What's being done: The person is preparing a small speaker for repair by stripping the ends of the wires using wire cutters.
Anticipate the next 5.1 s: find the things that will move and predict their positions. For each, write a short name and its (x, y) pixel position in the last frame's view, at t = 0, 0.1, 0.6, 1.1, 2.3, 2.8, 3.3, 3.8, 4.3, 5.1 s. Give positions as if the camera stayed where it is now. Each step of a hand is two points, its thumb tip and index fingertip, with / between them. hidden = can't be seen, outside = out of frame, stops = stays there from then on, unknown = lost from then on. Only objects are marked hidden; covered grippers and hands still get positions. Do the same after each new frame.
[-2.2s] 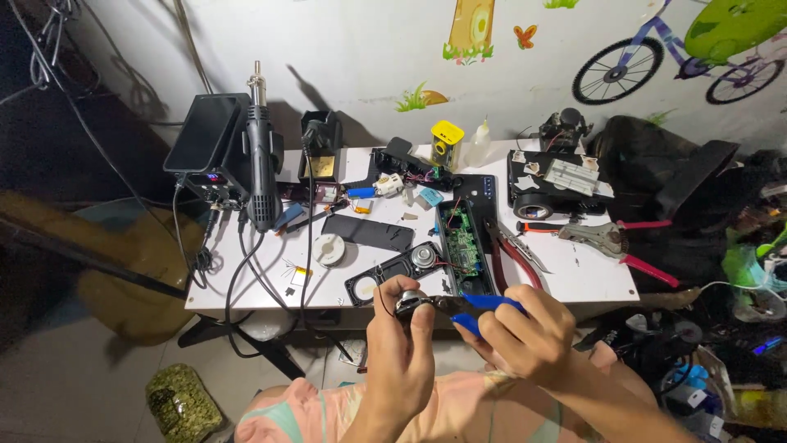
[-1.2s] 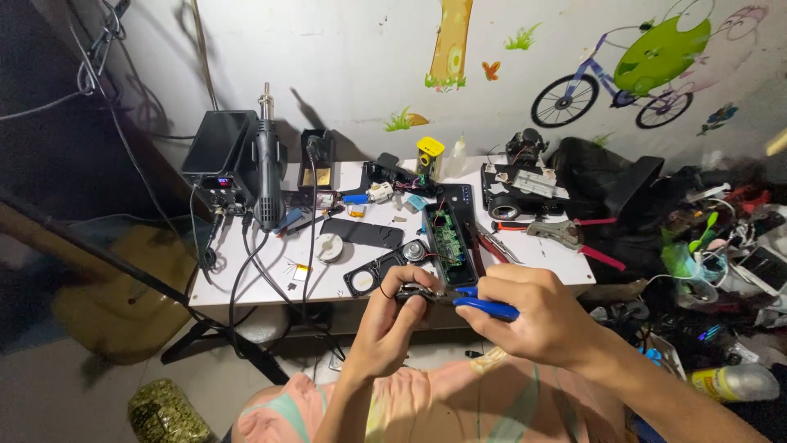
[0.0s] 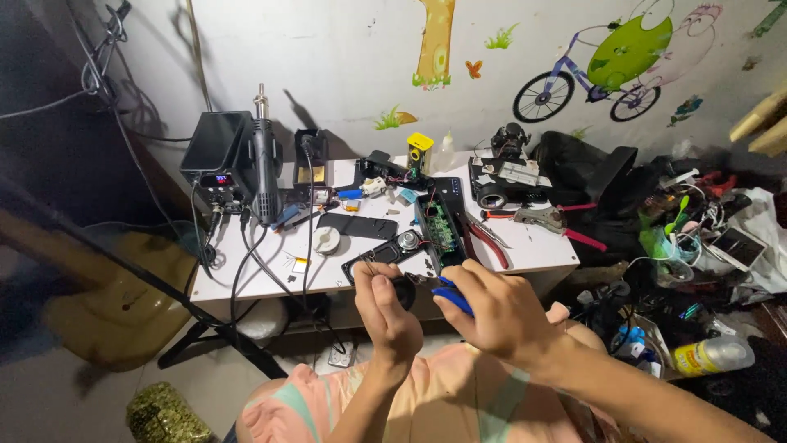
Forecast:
blue-handled wire cutters: (445, 290) (438, 289) (422, 280) (415, 290) (412, 282) (417, 285) (409, 276) (410, 292) (416, 289) (403, 287)
small round speaker driver: (401, 290) (401, 286) (373, 276) (369, 286) (374, 276) (376, 279) (373, 267) (364, 283) (372, 277) (374, 278)
left hand: (379, 281)/(395, 274) (379, 279)/(394, 271) (344, 256)/(371, 264) (337, 263)/(368, 268) (345, 255)/(370, 262) (350, 254)/(373, 260) (349, 248)/(368, 256) (340, 257)/(363, 262) (349, 253)/(367, 258) (357, 257)/(372, 265)
right hand: (442, 298)/(446, 273) (435, 286)/(444, 258) (410, 291)/(433, 296) (417, 291)/(442, 320) (402, 290)/(433, 303) (416, 284)/(441, 310) (402, 285)/(426, 290) (405, 291)/(433, 319) (409, 290)/(430, 316) (414, 288)/(422, 322)

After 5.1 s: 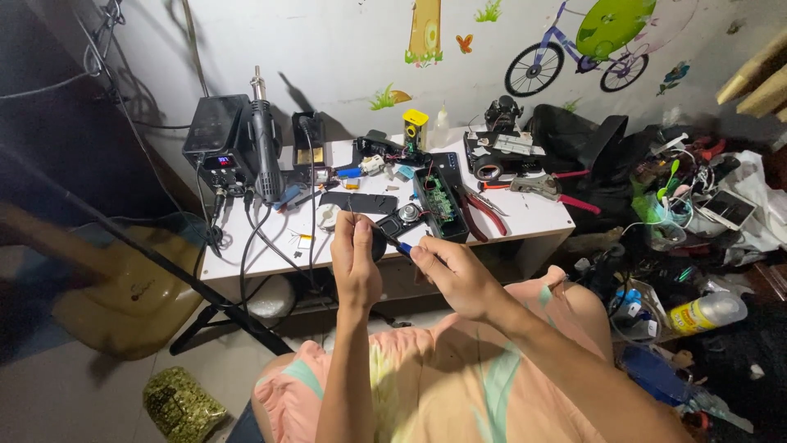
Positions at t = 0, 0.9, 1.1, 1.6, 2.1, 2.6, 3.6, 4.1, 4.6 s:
blue-handled wire cutters: (406, 249) (419, 250) (416, 251) (408, 247) (399, 269) (402, 250) (408, 253) (413, 254) (414, 249)
left hand: (359, 222)/(374, 231) (373, 224)/(386, 230) (369, 227)/(384, 232) (365, 221)/(375, 224) (353, 233)/(370, 238) (358, 221)/(368, 225) (373, 226)/(369, 224) (390, 238)/(381, 228) (389, 230)/(383, 224)
right hand: (416, 247)/(425, 281) (413, 246)/(419, 250) (405, 252)/(417, 251) (401, 249)/(415, 250) (400, 257)/(411, 301) (395, 251)/(400, 239) (413, 245)/(410, 242) (403, 260)/(423, 248) (406, 256)/(424, 246)

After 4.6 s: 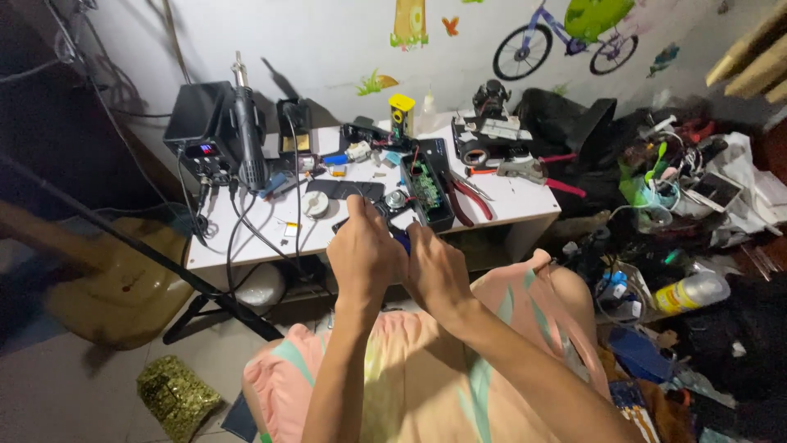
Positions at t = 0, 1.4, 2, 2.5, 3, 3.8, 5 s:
blue-handled wire cutters: (401, 239) (406, 272) (411, 283) (417, 271) (417, 271) (418, 283) (408, 251)
small round speaker driver: hidden (379, 252) (384, 262) (392, 256) (396, 270) (403, 291) (387, 235)
left hand: (375, 219)/(370, 213) (359, 220)/(372, 228) (371, 231)/(386, 238) (373, 234)/(390, 240) (393, 259)/(395, 262) (371, 274)/(383, 270) (367, 220)/(369, 220)
right hand: (393, 245)/(412, 236) (415, 252)/(405, 293) (422, 263)/(410, 304) (430, 265)/(415, 297) (427, 283)/(421, 296) (429, 293)/(411, 312) (390, 248)/(410, 234)

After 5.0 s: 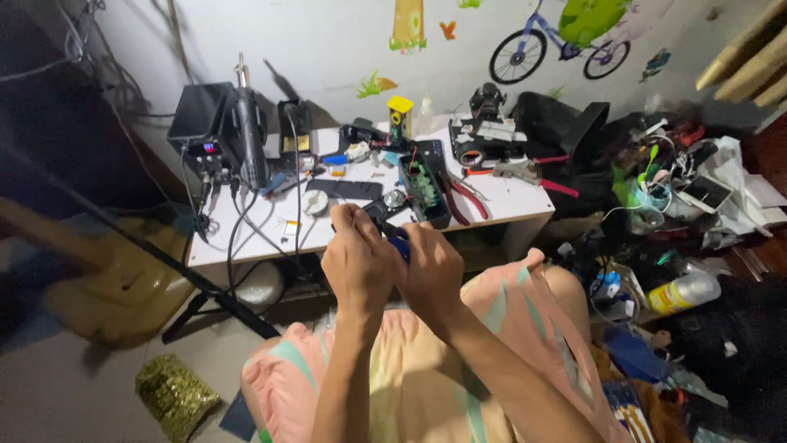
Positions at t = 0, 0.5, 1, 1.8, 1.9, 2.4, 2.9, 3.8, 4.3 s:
blue-handled wire cutters: (398, 244) (384, 254) (395, 288) (404, 289) (405, 291) (417, 255) (414, 242) (425, 227) (441, 231)
small round speaker driver: (378, 229) (362, 244) (359, 268) (373, 277) (373, 273) (391, 257) (388, 254) (416, 240) (409, 248)
left hand: (358, 214)/(360, 214) (346, 219)/(361, 226) (374, 264)/(363, 249) (391, 280)/(382, 269) (391, 275)/(381, 270) (375, 228)/(391, 241) (381, 225)/(390, 238) (414, 251)/(417, 230) (392, 222)/(415, 238)
right hand: (380, 241)/(400, 227) (391, 242)/(386, 285) (407, 269)/(397, 313) (420, 290)/(401, 323) (421, 288)/(404, 327) (416, 278)/(406, 275) (410, 256)/(416, 242) (435, 231)/(451, 256) (434, 246)/(445, 225)

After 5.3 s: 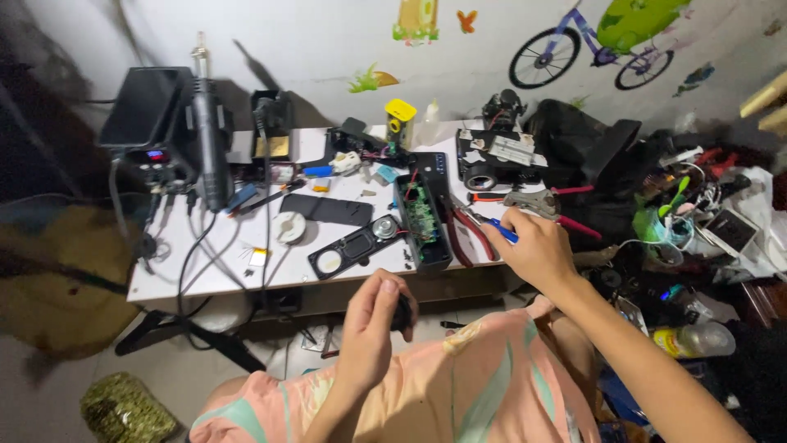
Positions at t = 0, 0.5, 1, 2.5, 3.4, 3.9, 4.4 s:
blue-handled wire cutters: (502, 229) (502, 217) (517, 226) (521, 236) stops
small round speaker driver: (401, 313) hidden hidden (323, 255) (328, 259) stops
left hand: (391, 284)/(407, 296) (466, 228)/(473, 215) (464, 206)/(468, 199) (323, 267)/(325, 243) (329, 271)/(323, 250) (328, 276)/(327, 254) (322, 277)/(325, 250)
right hand: (489, 226)/(509, 228) (487, 217)/(517, 219) (507, 223)/(533, 224) (382, 292)/(386, 283) (357, 276)/(347, 260) (358, 278)/(350, 262) (355, 283)/(348, 265)

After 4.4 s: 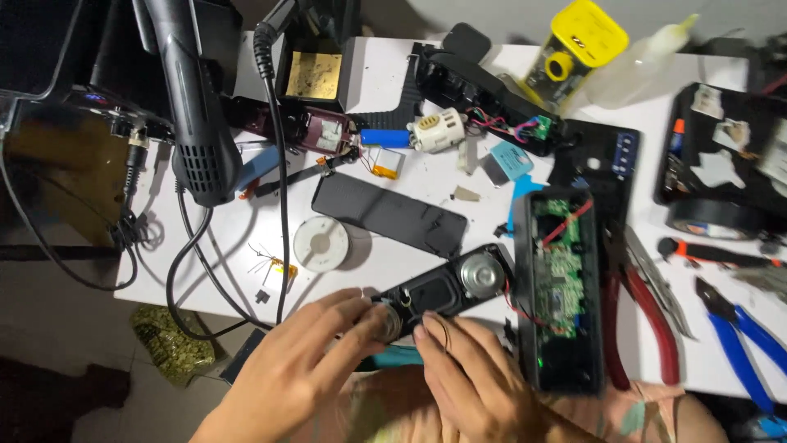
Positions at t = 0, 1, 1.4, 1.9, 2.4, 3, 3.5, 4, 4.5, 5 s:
small round speaker driver: (386, 321) (381, 318) (378, 316) (378, 307) (376, 310) (364, 314) (342, 316) (360, 328) (364, 328) (343, 341)
left hand: (374, 347)/(385, 307) (397, 370)/(346, 285) (383, 345)/(354, 298) (398, 340)/(373, 300) (404, 345)/(368, 306) (398, 348)/(362, 305) (400, 342)/(361, 304) (394, 345)/(357, 308) (389, 350)/(356, 308) (373, 354)/(348, 305)
right hand: (425, 355)/(418, 330) (454, 397)/(447, 382) (405, 341)/(393, 308) (399, 336)/(393, 303) (401, 340)/(399, 306) (399, 347)/(389, 339) (385, 356)/(354, 339) (420, 374)/(362, 312) (423, 347)/(401, 337) (364, 337)/(372, 324)

